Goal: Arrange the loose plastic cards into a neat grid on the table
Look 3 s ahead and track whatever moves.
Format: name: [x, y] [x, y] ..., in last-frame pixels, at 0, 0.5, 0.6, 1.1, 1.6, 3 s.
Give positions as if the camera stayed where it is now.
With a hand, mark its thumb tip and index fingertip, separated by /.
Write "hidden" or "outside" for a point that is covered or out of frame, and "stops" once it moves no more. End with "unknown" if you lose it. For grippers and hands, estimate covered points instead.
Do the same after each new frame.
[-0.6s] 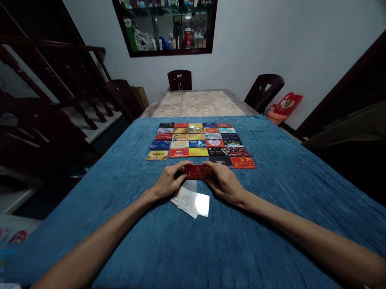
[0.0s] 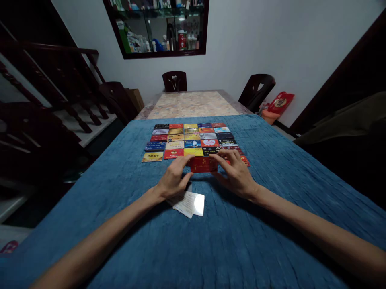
red plastic card with gold print: [204, 165] [225, 161] [229, 160] [239, 158] [238, 159] [236, 160]
left hand: [190, 172]/[197, 156] [212, 167]/[219, 153] [216, 166]/[222, 152] [230, 164]/[229, 156] [230, 165]/[228, 161] [204, 166]/[206, 164]
right hand: [214, 169]/[207, 154] [234, 167]/[230, 150] [238, 166]/[234, 149] [247, 164]/[242, 153] [246, 164]/[241, 157] [246, 162]/[241, 156]

